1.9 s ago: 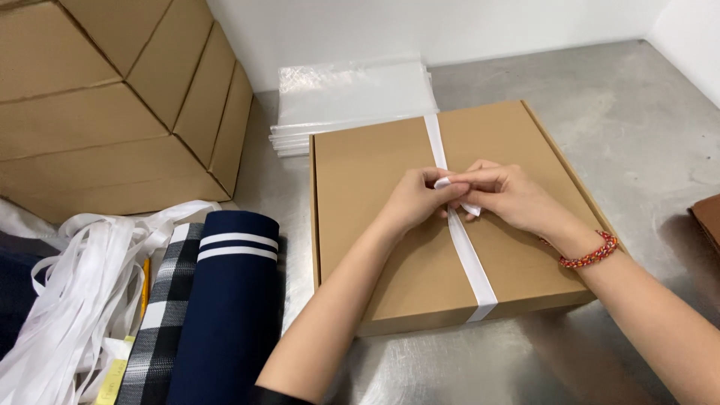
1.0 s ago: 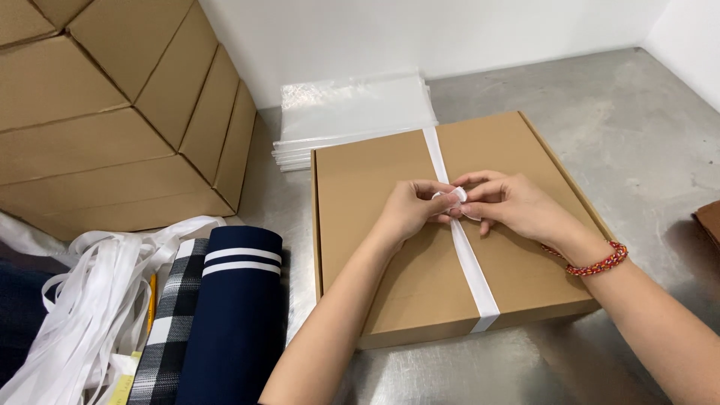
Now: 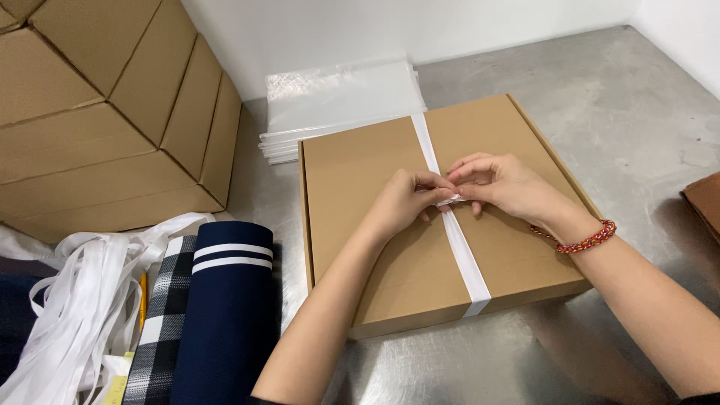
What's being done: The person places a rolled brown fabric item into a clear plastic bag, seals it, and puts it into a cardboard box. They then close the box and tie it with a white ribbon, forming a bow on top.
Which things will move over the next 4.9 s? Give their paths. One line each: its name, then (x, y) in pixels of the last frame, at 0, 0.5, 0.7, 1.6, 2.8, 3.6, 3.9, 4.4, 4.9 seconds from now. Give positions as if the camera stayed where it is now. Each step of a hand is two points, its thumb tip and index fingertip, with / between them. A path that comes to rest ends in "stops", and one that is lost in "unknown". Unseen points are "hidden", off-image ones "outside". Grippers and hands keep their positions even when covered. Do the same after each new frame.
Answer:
white ribbon: (448, 204) (447, 211) (448, 204) (453, 201) (453, 203) (449, 199) (456, 193) (450, 184) (450, 189)
left hand: (447, 194)/(452, 191) (452, 200)/(456, 201) (451, 209)/(451, 193) (439, 191)/(446, 187) (436, 202)/(456, 188) (436, 201)/(450, 185) (444, 201)/(453, 186) (442, 197)/(436, 191) (440, 194)/(437, 188)
right hand: (458, 194)/(450, 182) (456, 191)/(449, 177) (456, 194)/(449, 172) (458, 194)/(449, 187) (467, 197)/(462, 198) (463, 192)/(463, 196) (463, 183)/(461, 186) (467, 191)/(452, 174) (457, 204)/(455, 200)

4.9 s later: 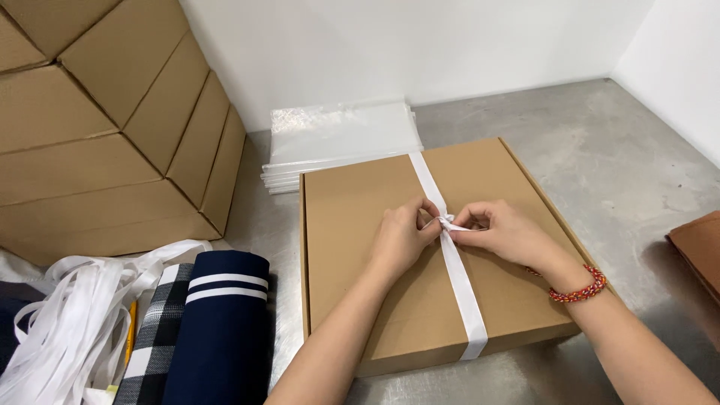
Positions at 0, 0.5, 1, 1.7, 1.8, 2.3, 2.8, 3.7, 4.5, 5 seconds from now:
white ribbon: (446, 223) (446, 220) (449, 227) (453, 217) (449, 217) (454, 221) (439, 218) (450, 238) (448, 239) (424, 240)
left hand: (436, 227)/(433, 221) (437, 227)/(435, 222) (435, 232)/(440, 224) (441, 220)/(439, 214) (443, 219)/(439, 211) (442, 219)/(440, 202) (395, 211)/(392, 201) (443, 239)/(435, 218) (389, 225)/(380, 225) (399, 243)/(392, 237)
right hand: (453, 238)/(451, 233) (459, 226)/(451, 210) (460, 223)/(456, 220) (470, 211)/(464, 215) (461, 217)/(454, 201) (466, 207)/(460, 210) (468, 213)/(464, 217) (457, 221)/(450, 200) (461, 227)/(458, 224) (460, 246)/(456, 239)

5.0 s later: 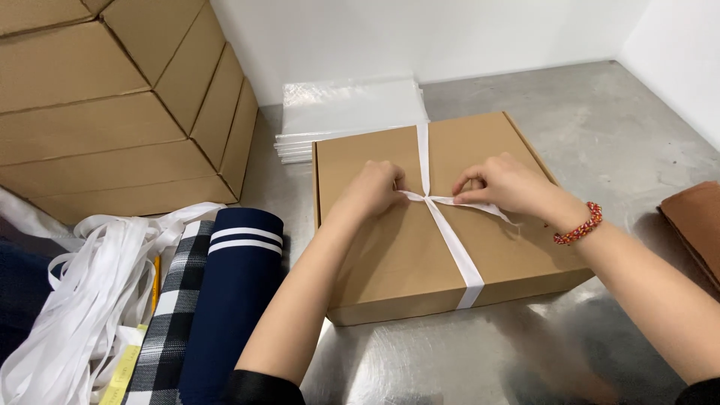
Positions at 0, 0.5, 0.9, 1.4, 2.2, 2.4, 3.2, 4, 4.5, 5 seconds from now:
white ribbon: (429, 199) (436, 196) (439, 186) (440, 181) (440, 184) (440, 180) (449, 185) (451, 175) (446, 180) (447, 191)
left hand: (405, 203)/(398, 197) (411, 190)/(414, 188) (428, 192)/(429, 188) (415, 186)/(410, 183) (416, 183)/(406, 183) (419, 181)/(409, 181) (446, 156)/(436, 172) (445, 161)/(449, 171) (445, 180)/(453, 176) (451, 182)/(452, 173)
right hand: (461, 202)/(458, 197) (462, 196)/(466, 197) (454, 188)/(453, 183) (460, 188)/(444, 174) (467, 195)/(476, 194) (458, 179)/(468, 190) (448, 171)/(446, 188) (456, 167)/(449, 171) (451, 176)/(445, 170) (450, 180)/(440, 166)

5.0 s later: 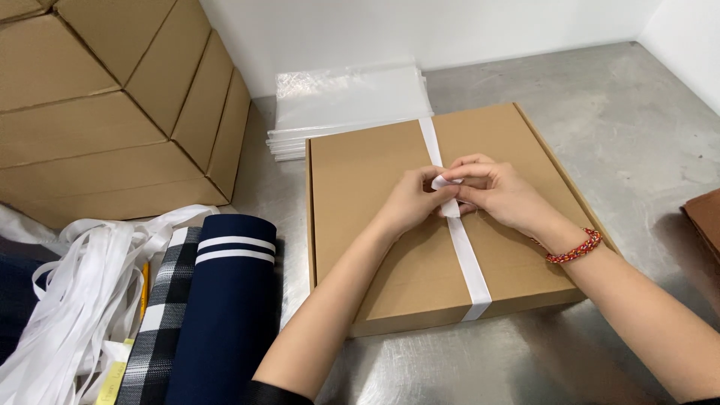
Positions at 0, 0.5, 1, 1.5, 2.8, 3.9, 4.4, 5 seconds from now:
white ribbon: (449, 200) (448, 192) (447, 203) (444, 202) (447, 204) (445, 188) stops
left hand: (453, 190)/(455, 179) (452, 184)/(452, 179) (447, 189)/(454, 193) (449, 200)/(454, 194) (443, 192)/(438, 187) (428, 203)/(419, 196) (450, 196)/(437, 181) (449, 198)/(443, 188)
right hand: (452, 189)/(442, 173) (456, 192)/(458, 163) (459, 193)/(453, 174) (458, 188)/(449, 173) (457, 186)/(447, 176) (471, 188)/(469, 181) (466, 195)/(467, 188) (456, 183)/(454, 183)

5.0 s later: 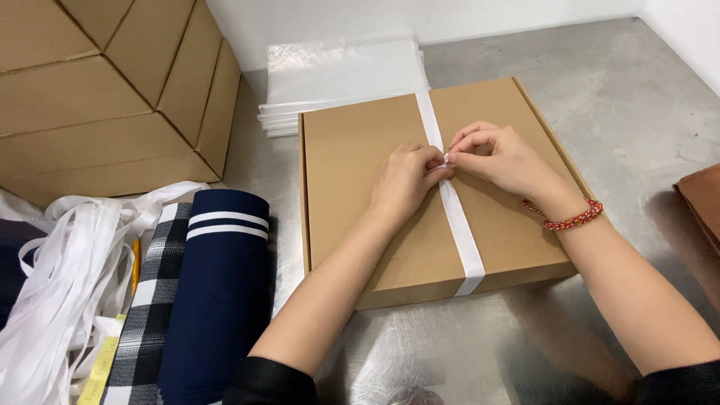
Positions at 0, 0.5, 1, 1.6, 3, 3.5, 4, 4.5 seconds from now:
left hand: (445, 179)/(440, 168) (444, 169)/(438, 168) (443, 169)/(438, 166) (442, 169)/(440, 166) (430, 182)/(432, 180) (440, 170)/(441, 163) (438, 163)/(440, 166) (421, 159)/(427, 174)
right hand: (453, 162)/(451, 162) (456, 174)/(457, 166) (467, 191)/(470, 189) (458, 155)/(451, 145) (446, 159)/(446, 158) (457, 147)/(452, 144) (460, 158)/(459, 157) (466, 161)/(470, 164)

